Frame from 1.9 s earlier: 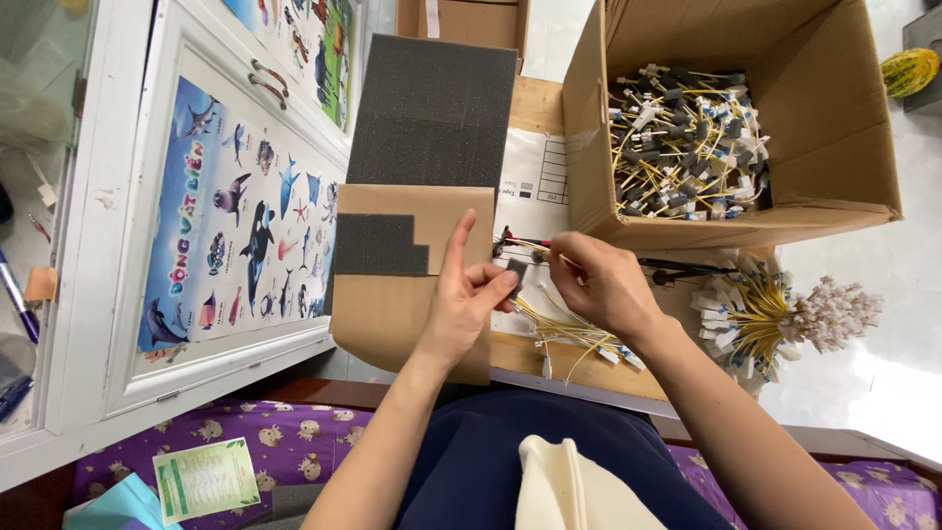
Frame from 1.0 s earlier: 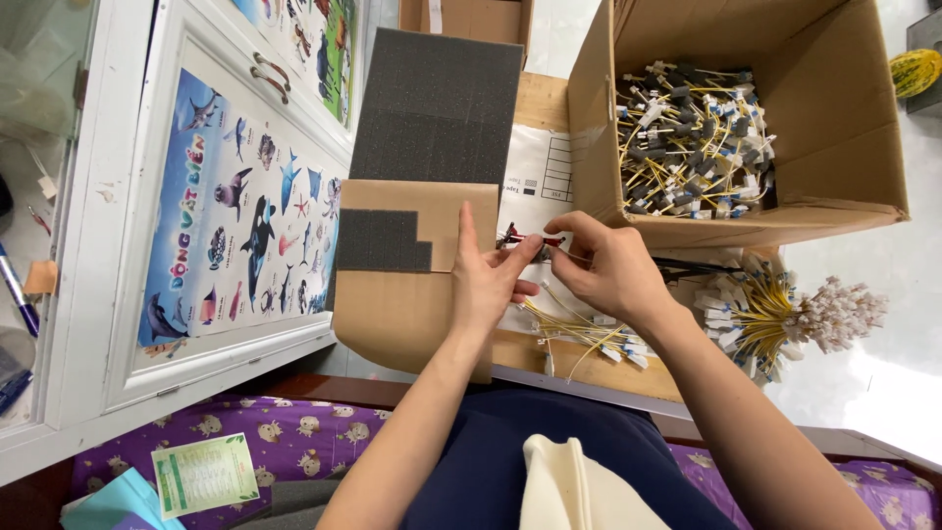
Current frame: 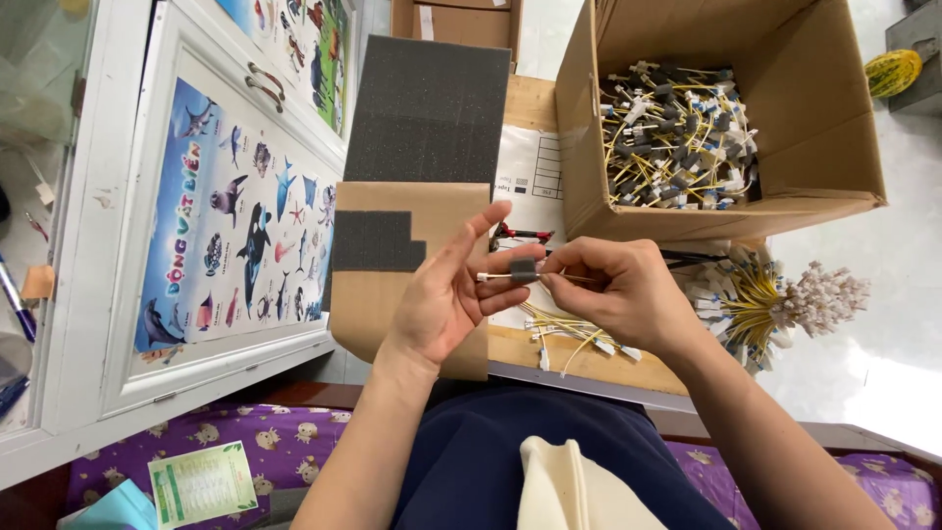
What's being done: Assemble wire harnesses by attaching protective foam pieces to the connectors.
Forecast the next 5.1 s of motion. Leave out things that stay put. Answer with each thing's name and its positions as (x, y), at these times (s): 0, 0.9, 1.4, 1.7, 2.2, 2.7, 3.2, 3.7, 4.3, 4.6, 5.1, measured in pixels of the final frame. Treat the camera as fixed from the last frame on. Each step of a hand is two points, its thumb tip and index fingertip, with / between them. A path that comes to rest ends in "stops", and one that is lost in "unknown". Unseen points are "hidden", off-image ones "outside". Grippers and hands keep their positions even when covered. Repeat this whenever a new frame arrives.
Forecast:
yellow wire with white connectors: (530, 275) (695, 71) hidden hidden hidden hidden hidden hidden hidden hidden hidden
small dark gray foam piece: (523, 271) (690, 60) hidden hidden hidden hidden hidden hidden hidden hidden hidden
yellow wire with white connectors: hidden (632, 282) (532, 222) (514, 234) (518, 234) (519, 234) (522, 233) (525, 233) (524, 259) (529, 261) hidden
small dark gray foam piece: hidden hidden (402, 225) (402, 225) (395, 228) (496, 256) (522, 244) (523, 234) (523, 257) (530, 257) hidden
left hand: (474, 237)/(505, 211) (605, 318)/(610, 322) (566, 297)/(580, 287) (434, 252)/(436, 235) (412, 242)/(395, 222) (485, 270)/(475, 245) (512, 255)/(509, 252) (485, 244)/(519, 271) (518, 265)/(527, 228) (523, 279)/(509, 199) (584, 339)/(563, 328)
right hand: (551, 282)/(553, 275) (705, 137)/(701, 148) (552, 235)/(549, 219) (529, 243)/(522, 232) (525, 249)/(521, 224) (536, 244)/(533, 232) (539, 244)/(534, 230) (541, 234)/(548, 227) (549, 268)/(548, 259) (553, 265)/(556, 258) (657, 168)/(656, 153)

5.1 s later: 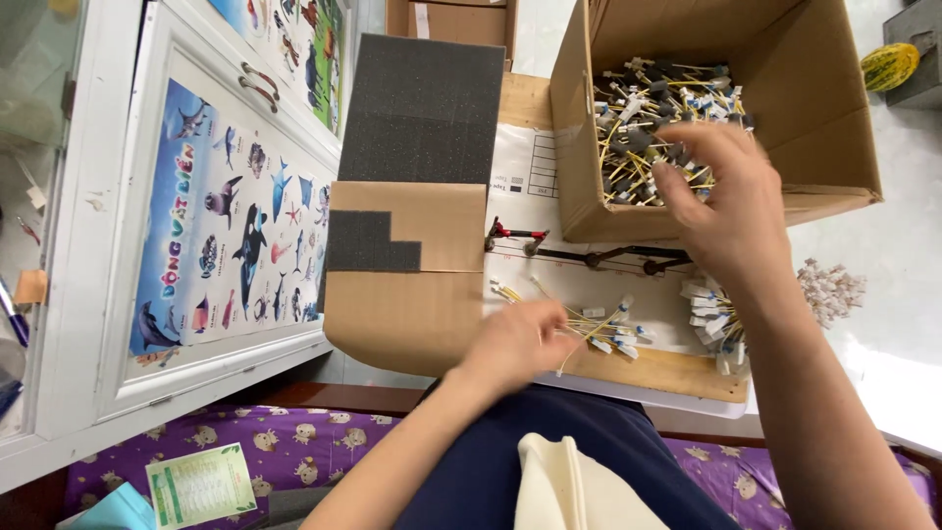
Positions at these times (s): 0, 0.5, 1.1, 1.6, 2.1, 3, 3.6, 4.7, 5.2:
yellow wire with white connectors: (553, 300) (533, 247) (511, 234) (510, 231) (515, 235) (520, 231) (522, 252) hidden hidden
small dark gray foam piece: (381, 227) (381, 227) (377, 231) (374, 233) (462, 250) (527, 241) (518, 253) hidden hidden
small dark gray foam piece: hidden hidden hidden hidden hidden (410, 257) (410, 257) (410, 257) (409, 299)
left hand: (579, 340)/(559, 328) (525, 253)/(525, 244) (394, 243)/(395, 216) (380, 245)/(373, 223) (447, 253)/(431, 237) (519, 238)/(511, 242) (519, 259)/(524, 228) (401, 252)/(401, 226) (420, 271)/(399, 284)
right hand: (649, 169)/(648, 153) (549, 264)/(539, 254) (524, 245)/(522, 215) (521, 245)/(520, 224) (533, 243)/(530, 229) (539, 242)/(531, 223) (542, 255)/(543, 251) (639, 196)/(636, 184) (558, 297)/(564, 290)

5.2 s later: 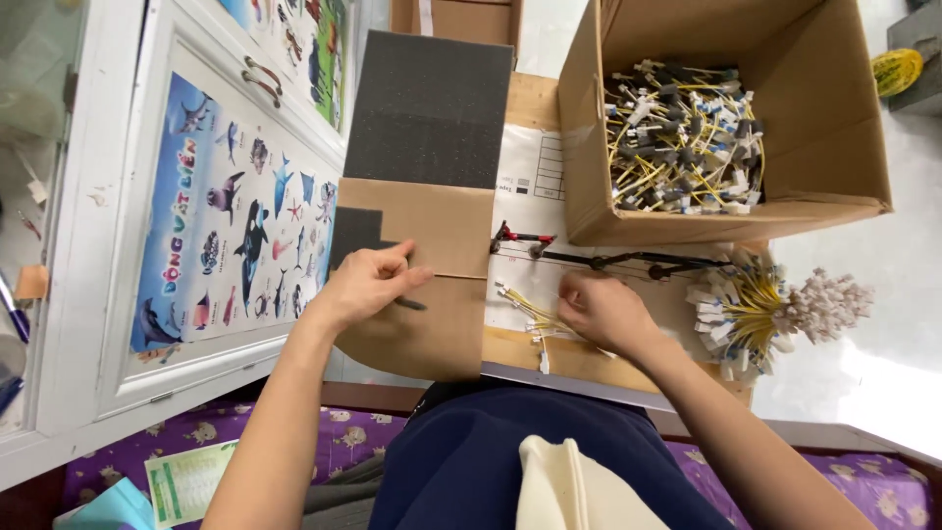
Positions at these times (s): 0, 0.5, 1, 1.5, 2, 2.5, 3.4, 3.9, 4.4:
yellow wire with white connectors: (556, 314) (520, 236) (519, 236) (520, 237) (524, 266) (515, 275) (527, 300) (517, 325) (528, 307)
small dark gray foam piece: (411, 303) (444, 254) (519, 249) (529, 247) (518, 269) (517, 277) (515, 302) (508, 328) (519, 309)
left hand: (422, 275)/(401, 287) (441, 269)/(435, 256) (508, 265)/(507, 258) (519, 242)/(520, 246) (442, 222)/(525, 250) (455, 225)/(499, 210) (506, 289)/(510, 237) (509, 301)/(519, 253) (505, 300)/(504, 228)
right hand: (560, 303)/(566, 296) (535, 245)/(536, 234) (537, 244)/(534, 232) (539, 248)/(535, 233) (548, 270)/(544, 255) (549, 290)/(540, 274) (546, 306)/(546, 289) (559, 351)/(528, 337) (540, 306)/(550, 309)

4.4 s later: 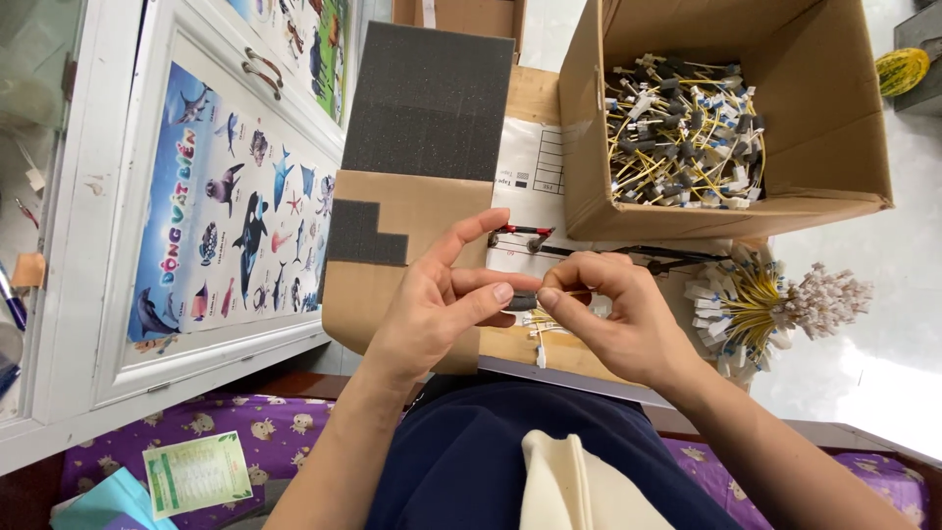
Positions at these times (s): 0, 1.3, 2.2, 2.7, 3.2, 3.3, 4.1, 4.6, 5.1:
yellow wire with white connectors: hidden (556, 310) (548, 270) (533, 280) (513, 232) (511, 229) (521, 230) stops
small dark gray foam piece: hidden hidden hidden (373, 224) (373, 224) (373, 224) (348, 186) (528, 247) (535, 247)
left hand: (507, 291)/(507, 219) (546, 313)/(544, 308) (522, 282)/(523, 274) (507, 279)/(510, 269) (464, 304)/(450, 257) (463, 303)/(454, 262) (378, 238)/(346, 208) (514, 260)/(511, 253) (520, 236)/(517, 243)

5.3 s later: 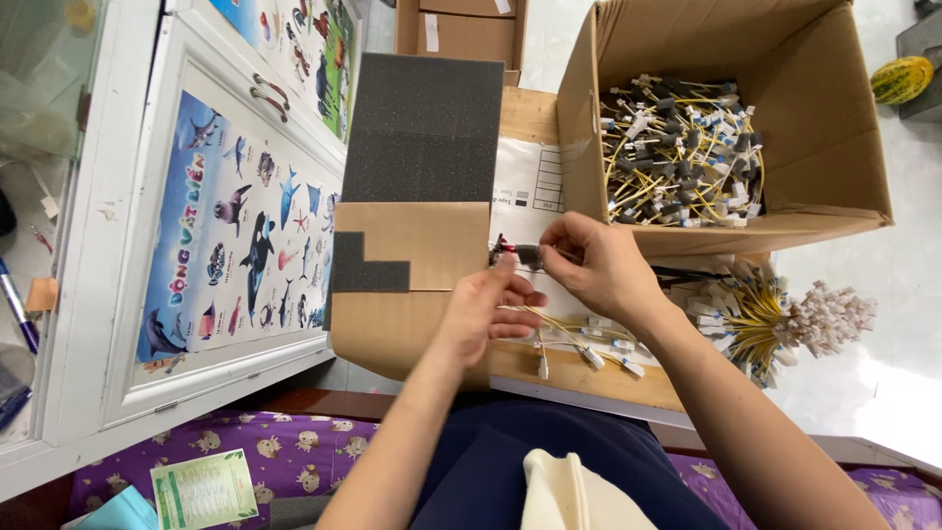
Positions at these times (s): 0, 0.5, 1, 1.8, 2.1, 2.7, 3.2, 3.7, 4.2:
yellow wire with white connectors: (530, 255) (518, 294) (511, 300) (545, 273) hidden hidden hidden hidden hidden
small dark gray foam piece: (528, 256) (518, 302) (516, 288) (536, 267) hidden hidden hidden hidden hidden
yellow wire with white connectors: hidden hidden hidden hidden hidden (559, 299) (533, 252) stops
small dark gray foam piece: hidden hidden (400, 281) (400, 281) (400, 274) (392, 289) (450, 283) (528, 262) (543, 262)
left hand: (502, 256)/(518, 280) (512, 293)/(528, 272) (460, 263)/(508, 249) (500, 285)/(492, 239) (390, 276)/(384, 247) (426, 293)/(398, 296) (443, 286)/(435, 259) (518, 273)/(516, 268) (529, 253)/(522, 261)
right hand: (545, 255)/(547, 246) (539, 299)/(540, 288) (545, 316)/(541, 301) (581, 263)/(576, 262) (596, 293)/(595, 279) (568, 316)/(572, 309) (545, 258)/(552, 248) stops

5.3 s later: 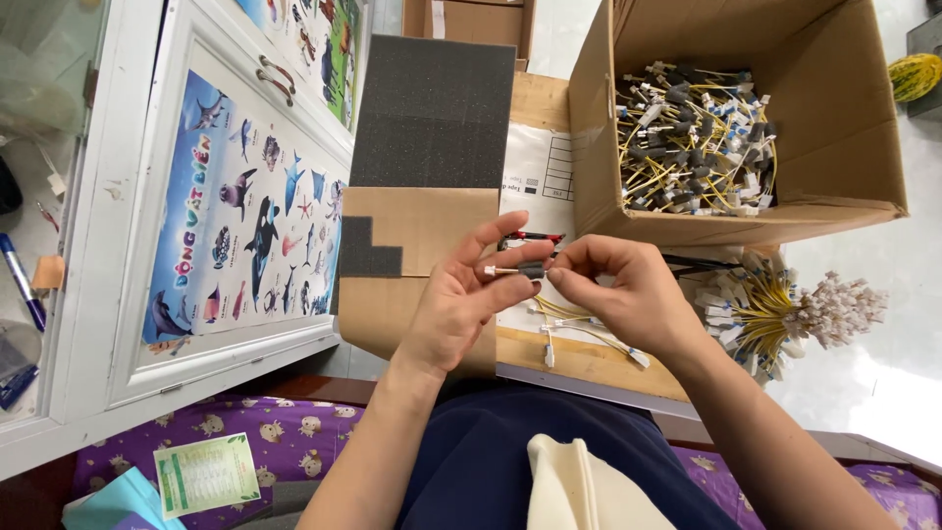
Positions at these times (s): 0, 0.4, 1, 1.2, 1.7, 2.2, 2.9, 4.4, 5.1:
yellow wire with white connectors: hidden hidden (576, 313) (576, 314) (590, 308) (535, 234) (535, 235) (522, 267) (555, 280)
small dark gray foam piece: (393, 262) (393, 261) (393, 259) (383, 269) (416, 265) (481, 264) (526, 262) (526, 264) (547, 280)
left hand: (516, 276)/(522, 218) (439, 251)/(436, 209) (400, 267)/(396, 247) (405, 265)/(391, 269) (404, 285)/(398, 279) (464, 272)/(465, 258) (505, 272)/(505, 265) (511, 254)/(522, 229) (542, 287)/(537, 218)
right hand: (554, 275)/(556, 272) (635, 208)/(634, 195) (598, 319)/(600, 314) (596, 319)/(598, 311) (598, 319)/(598, 307) (551, 245)/(554, 235) (545, 244)/(549, 229) (556, 275)/(554, 263) (563, 283)/(568, 278)

